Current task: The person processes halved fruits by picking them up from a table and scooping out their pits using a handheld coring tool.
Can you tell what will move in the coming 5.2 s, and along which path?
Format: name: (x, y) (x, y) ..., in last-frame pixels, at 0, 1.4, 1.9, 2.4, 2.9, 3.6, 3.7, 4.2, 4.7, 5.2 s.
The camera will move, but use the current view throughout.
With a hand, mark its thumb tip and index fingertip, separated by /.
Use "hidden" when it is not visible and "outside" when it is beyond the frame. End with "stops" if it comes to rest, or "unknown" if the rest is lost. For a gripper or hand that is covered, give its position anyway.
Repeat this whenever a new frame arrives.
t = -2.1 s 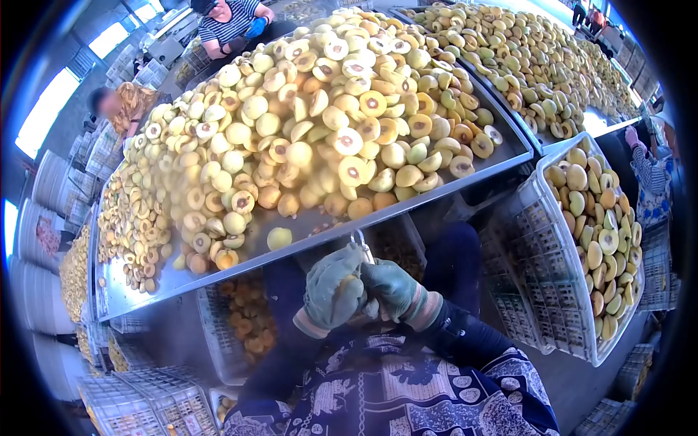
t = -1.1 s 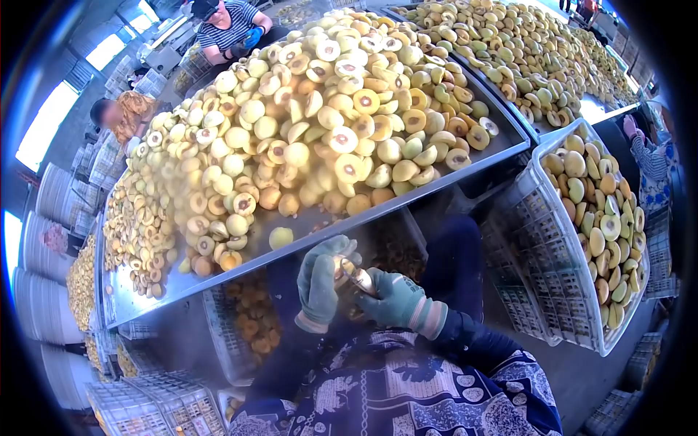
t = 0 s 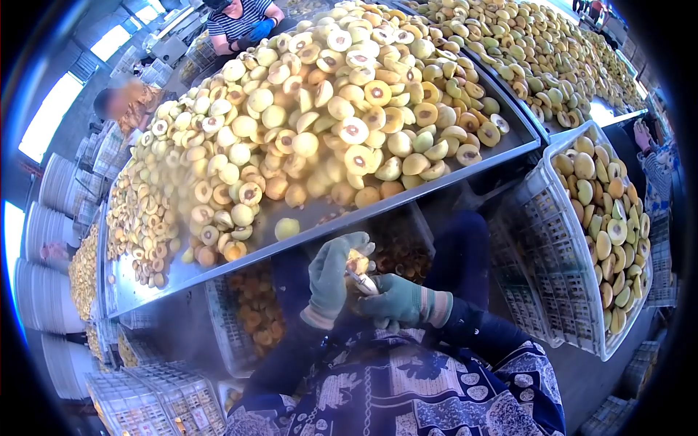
metal coring tool: (363, 281) (363, 241) (338, 239) (368, 252) (383, 264) (378, 274) (377, 274) (367, 254) (355, 257) (346, 262)
pale green peach half: (287, 229) (286, 220) (310, 222) (353, 247) (364, 256) (367, 258) (368, 254) (308, 245) hidden hidden
orange peach half: (233, 251) (233, 251) (233, 251) (233, 251) (233, 251) (233, 251) (233, 251) (233, 251) (230, 248) (226, 287)
left hand: (337, 241)/(357, 237) (300, 221)/(283, 221) (286, 205)/(314, 197) (338, 225)/(370, 222) (365, 224)/(383, 230) (355, 236)/(372, 233) (354, 234)/(369, 227) (291, 228)/(291, 216) (229, 247)/(219, 244) (212, 261)/(208, 258)
right hand: (357, 305)/(353, 306) (352, 259)/(355, 264) (330, 256)/(333, 249) (363, 282)/(360, 264) (375, 284)/(363, 295) (374, 299)/(368, 304) (373, 287)/(367, 303) (384, 278)/(374, 290) (349, 272)/(347, 282) (340, 279)/(339, 285)

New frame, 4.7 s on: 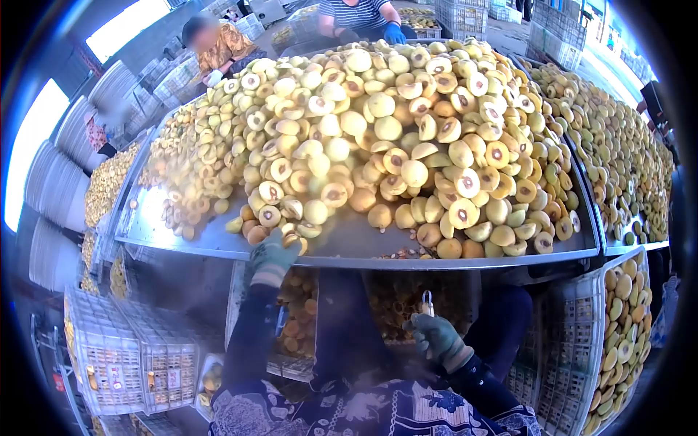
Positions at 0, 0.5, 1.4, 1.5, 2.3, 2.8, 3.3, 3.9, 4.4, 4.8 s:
metal coring tool: (428, 304) (414, 304) (409, 292) (425, 293) (445, 325) (442, 332) (437, 328) (450, 304) (428, 290) (433, 289)
orange peach half: (294, 243) (275, 280) hidden hidden hidden hidden hidden hidden hidden hidden
yellow peach half: hidden hidden (393, 274) (419, 281) (440, 311) (432, 319) (432, 311) (398, 287) hidden hidden
yellow-green peach half: hidden hidden (351, 240) (351, 240) (351, 240) (351, 240) (351, 240) (351, 240) (351, 240) (368, 239)
left hand: (297, 244)/(284, 234) (273, 251)/(267, 243) (391, 268)/(402, 251) (411, 266)/(426, 251) (444, 283)/(451, 288) (441, 288)/(448, 298) (431, 277)/(440, 285) (388, 260)/(397, 256) (339, 237)/(327, 235) (371, 242)/(373, 233)
right hand: (417, 317)/(409, 325) (402, 318)/(398, 323) (399, 309)/(401, 296) (417, 306)/(412, 292) (435, 347)/(426, 347) (429, 353)/(420, 353) (435, 338)/(425, 351) (450, 323)/(436, 331) (416, 304)/(415, 308) (419, 300)/(416, 302)

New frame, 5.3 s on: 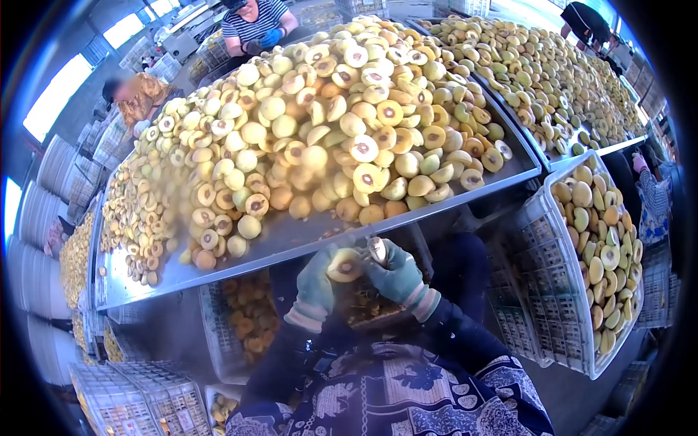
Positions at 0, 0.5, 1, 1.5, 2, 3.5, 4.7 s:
metal coring tool: (376, 251) (368, 275) (361, 283) (362, 290) (354, 293) (335, 265) (355, 279)
pale yellow peach half: (237, 245) (237, 245) (237, 245) (237, 245) (237, 245) (241, 242) (344, 267)
left hand: (327, 246)/(348, 243) (333, 248)/(348, 235) (332, 250)/(349, 246) (337, 251)/(352, 249) (332, 254)/(349, 250) (254, 243)/(239, 236) (326, 253)/(343, 236)
right hand: (364, 261)/(365, 251) (360, 292)/(362, 279) (357, 298)/(357, 289) (355, 313)/(353, 310) (350, 314)/(350, 319) (327, 281)/(328, 282) (349, 295)/(350, 287)

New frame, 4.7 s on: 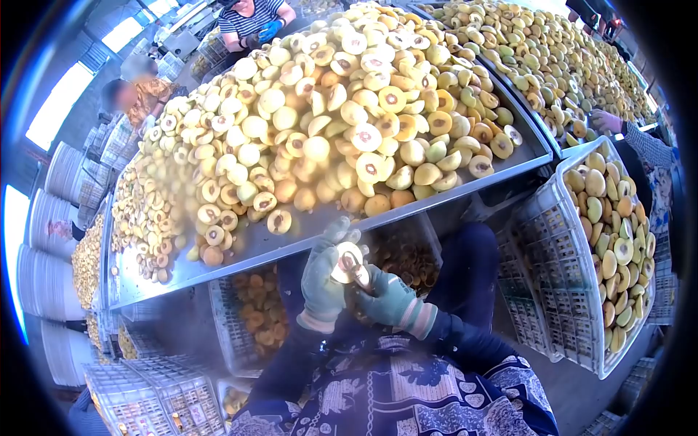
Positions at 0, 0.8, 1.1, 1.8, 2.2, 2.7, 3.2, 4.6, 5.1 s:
metal coring tool: (359, 274) (361, 282) (358, 289) (362, 283) (363, 284) (365, 280) (348, 275) (352, 274) (365, 268)
pale yellow peach half: (346, 262) (356, 266) (354, 270) (361, 262) (359, 270) (345, 258) (331, 254) (335, 260) hidden
left hand: (327, 248)/(344, 229) (338, 250)/(353, 236) (337, 247)/(354, 240) (340, 240)/(352, 227) (338, 239)/(363, 241) (325, 234)/(344, 232) (305, 232)/(337, 231) (313, 239)/(338, 238) (254, 237)/(248, 234)
right hand: (353, 290)/(354, 282) (352, 291)/(346, 293) (349, 313)/(345, 311) (371, 296)/(361, 314) (366, 303)/(363, 316) (374, 296)/(369, 314) (344, 290)/(349, 281) (362, 289)/(369, 279) (366, 282)/(374, 273)

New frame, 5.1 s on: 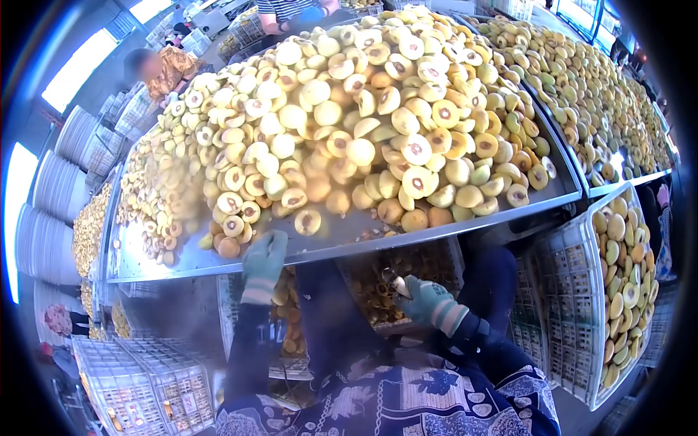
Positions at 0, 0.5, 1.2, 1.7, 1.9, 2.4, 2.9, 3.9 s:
metal coring tool: (397, 283) (388, 260) (416, 284) (403, 288) (400, 293) (402, 304) (403, 312) (392, 288)
yellow peach half: (308, 222) (331, 219) (406, 269) (399, 285) (395, 286) (398, 286) (399, 288) hidden
left hand: (283, 238)/(274, 232) (325, 220)/(326, 214) (389, 265)/(400, 253) (381, 269)/(394, 248) (386, 274)/(392, 255) (386, 268)/(400, 256) (385, 269)/(400, 259) (232, 247)/(223, 246)
right hand: (397, 299)/(404, 289) (373, 267)/(373, 269) (403, 300)/(405, 296) (390, 305)/(393, 291) (388, 310)/(389, 291) (397, 330)/(387, 333) (398, 326)/(391, 346) (390, 320)/(382, 315)

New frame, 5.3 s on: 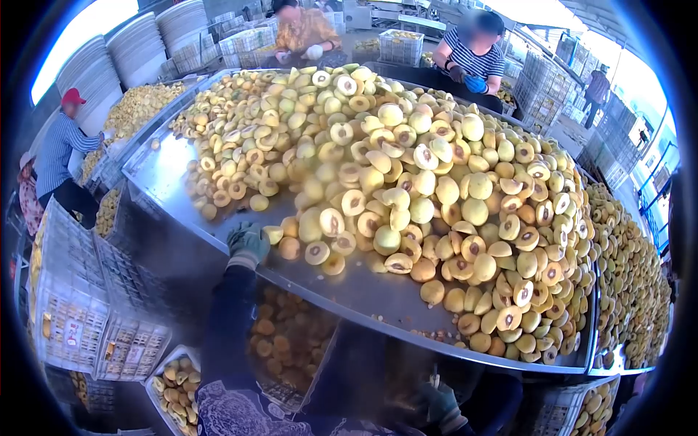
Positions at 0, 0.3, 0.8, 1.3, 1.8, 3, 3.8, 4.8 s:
metal coring tool: (434, 377) (426, 379) (424, 375) (422, 377) (426, 384) (478, 394) (479, 403) (471, 402)
orange peach half: (289, 249) (289, 249) (306, 271) (306, 271) hidden hidden hidden hidden
yellow peach half: (317, 253) (317, 253) (317, 253) (317, 253) (317, 253) (490, 388) (492, 400) (483, 402)
left hand: (266, 233)/(259, 225) (295, 236)/(285, 219) (275, 248)/(273, 235) (331, 240)/(327, 227) (401, 288)/(399, 259) (489, 371)/(499, 357) (492, 386)/(502, 371) (488, 376)/(490, 373)
right hand: (422, 385)/(419, 385) (405, 402)/(407, 387) (408, 384)/(407, 380) (409, 386)/(409, 383) (409, 395)/(406, 382) (467, 407)/(470, 397) (469, 416)/(468, 412) (463, 414)/(462, 407)

